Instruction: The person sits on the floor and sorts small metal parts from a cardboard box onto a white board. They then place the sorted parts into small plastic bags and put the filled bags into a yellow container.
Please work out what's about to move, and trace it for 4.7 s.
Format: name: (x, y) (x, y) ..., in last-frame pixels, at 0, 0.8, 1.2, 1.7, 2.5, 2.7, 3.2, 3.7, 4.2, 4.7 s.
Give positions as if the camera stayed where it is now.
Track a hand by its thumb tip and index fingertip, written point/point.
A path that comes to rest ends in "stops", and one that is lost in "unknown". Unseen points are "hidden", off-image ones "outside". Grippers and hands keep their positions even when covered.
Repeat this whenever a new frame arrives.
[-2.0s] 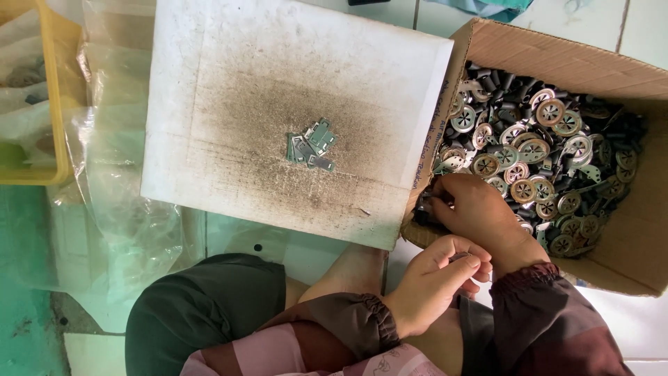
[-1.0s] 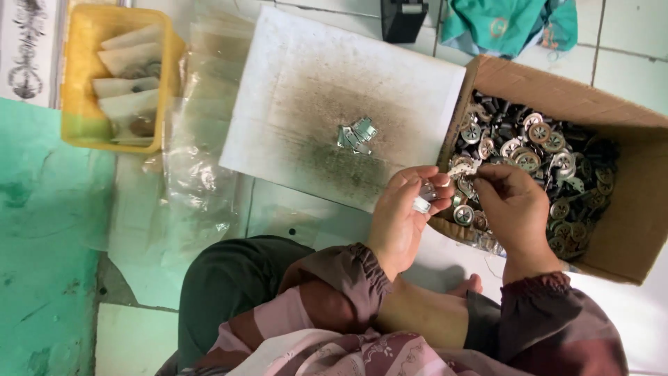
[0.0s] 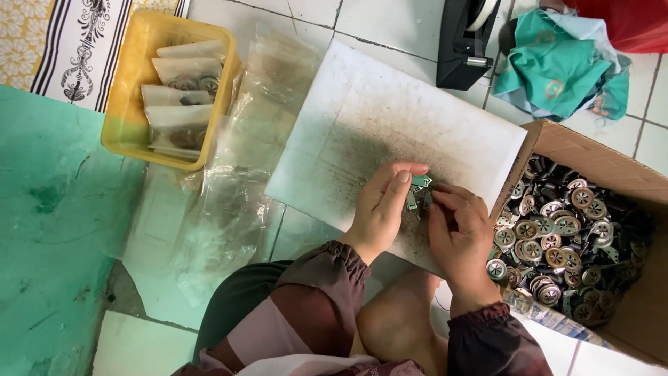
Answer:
small clear plastic bag: hidden hidden hidden hidden (233, 215) (222, 226) (210, 285) (371, 359) outside outside
left hand: (402, 176)/(424, 172) (399, 194)/(421, 181) (384, 307)/(392, 286) (221, 247)/(215, 230) (224, 231)/(221, 222) (223, 248)/(225, 246) (188, 314)/(191, 316) outside outside outside
right hand: (435, 201)/(437, 194) (415, 245)/(412, 244) (369, 314)/(369, 309) (382, 304)/(380, 294) (314, 302)/(312, 289) (253, 315)/(246, 303) (280, 311)/(283, 296) outside/(424, 368) outside outside

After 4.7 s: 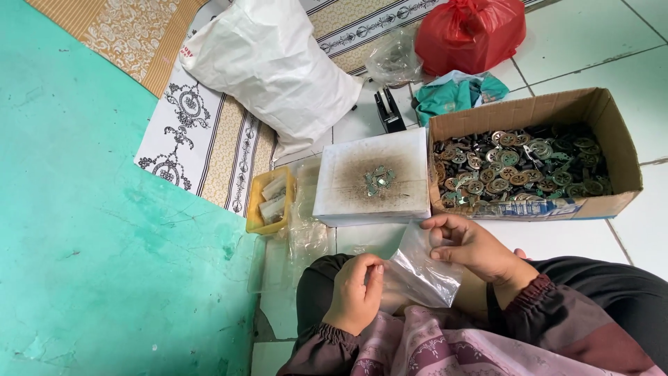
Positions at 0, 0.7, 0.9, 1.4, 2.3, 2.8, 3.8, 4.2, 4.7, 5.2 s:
small clear plastic bag: (423, 268) (449, 230) (441, 222) (390, 190) (392, 170) (390, 176) (392, 204) (386, 208) (389, 188) (384, 190)
small flat metal plate: hidden hidden hidden hidden hidden hidden hidden (385, 173) (396, 167) (373, 178)
left hand: (377, 267)/(381, 267) (393, 273)/(393, 273) (383, 258)/(385, 257) (378, 158)/(379, 146) (393, 172)/(387, 173) (380, 181)/(384, 177) (381, 195)/(391, 198) (375, 195)/(385, 199) (371, 188)/(382, 188) (373, 187)/(385, 180)
right hand: (433, 257)/(424, 228) (492, 197)/(497, 197) (492, 192)/(491, 185) (402, 163)/(399, 159) (399, 184)/(400, 179) (395, 185)/(396, 187) (389, 183)/(391, 168) (388, 178)/(385, 173) (401, 169)/(395, 160) (380, 181)/(374, 173)

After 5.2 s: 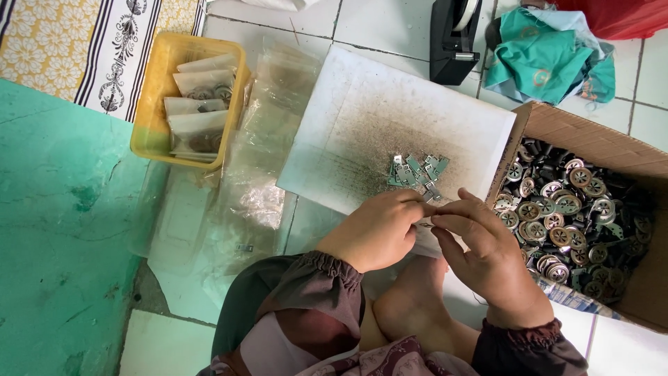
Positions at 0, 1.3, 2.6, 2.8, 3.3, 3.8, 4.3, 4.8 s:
small clear plastic bag: (428, 238) (443, 269) (439, 243) (439, 240) (425, 240) (447, 315) (446, 297) (443, 287)
small flat metal plate: hidden hidden (495, 194) (462, 243) (432, 225) hidden hidden hidden
left hand: (411, 224)/(434, 217) (413, 253)/(440, 248) (405, 238)/(436, 235) (410, 238)/(439, 231) (406, 235)/(440, 231) (425, 288)/(463, 295) (421, 269)/(460, 274) (419, 266)/(451, 261)
right hand: (435, 230)/(437, 221) (421, 199)/(419, 184) (512, 191)/(508, 194) (473, 233)/(470, 236) (438, 243)/(436, 230) (421, 211)/(439, 167) (412, 217)/(405, 198) (423, 201)/(415, 195)

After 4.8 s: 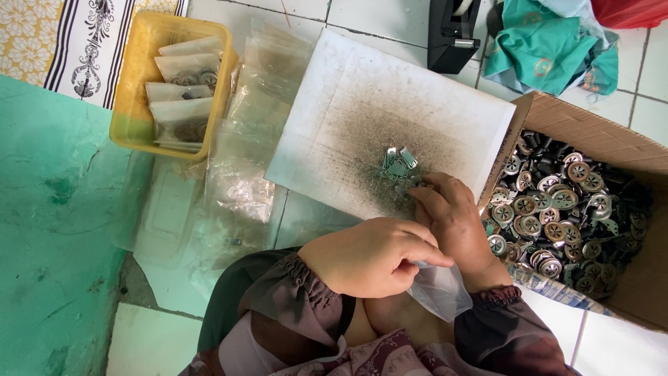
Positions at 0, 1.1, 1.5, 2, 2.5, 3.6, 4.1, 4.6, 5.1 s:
small clear plastic bag: (439, 289) (429, 255) (418, 255) (434, 283) (423, 282) (429, 266) (424, 258) (431, 252) (435, 273)
small flat metal plate: (415, 187) (448, 252) (420, 245) hidden hidden hidden hidden hidden hidden
small flat metal plate: hidden hidden hidden hidden hidden (412, 183) (432, 180) (499, 250) (434, 270)
left hand: (415, 267)/(448, 263) (409, 240)/(444, 229) (406, 243)/(443, 232) (409, 263)/(441, 259) (401, 259)/(437, 253) (405, 244)/(437, 237) (399, 238)/(430, 231) (398, 236)/(438, 228) (414, 264)/(455, 253)
right hand: (420, 197)/(413, 190) (449, 259)/(459, 262) (431, 273)/(420, 262) (409, 191)/(399, 150) (392, 210)/(384, 181) (425, 183)/(417, 180) (441, 182)/(446, 182) (502, 258)/(530, 256) (448, 277)/(445, 277)

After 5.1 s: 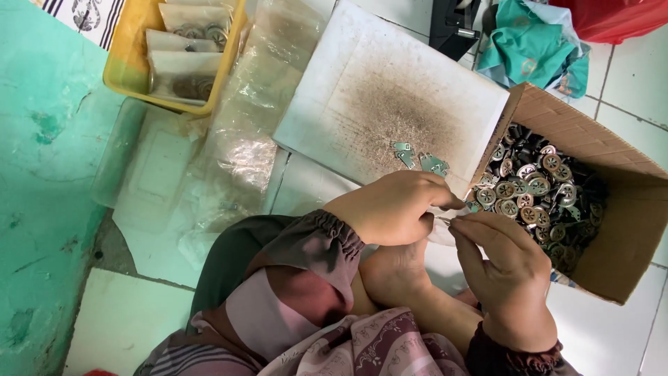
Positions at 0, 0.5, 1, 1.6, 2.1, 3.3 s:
small clear plastic bag: (443, 228) (426, 208) (419, 211) (426, 206) (429, 200) (408, 183)
left hand: (423, 219)/(462, 209) (391, 193)/(429, 186) (393, 193)/(431, 186) (395, 192)/(439, 185) (399, 191)/(435, 183) (379, 164)/(419, 157)
right hand: (459, 227)/(457, 226) (458, 197)/(464, 178) (425, 202)/(443, 165) (442, 185)/(437, 168) (472, 169)/(479, 173) (406, 189)/(405, 179)

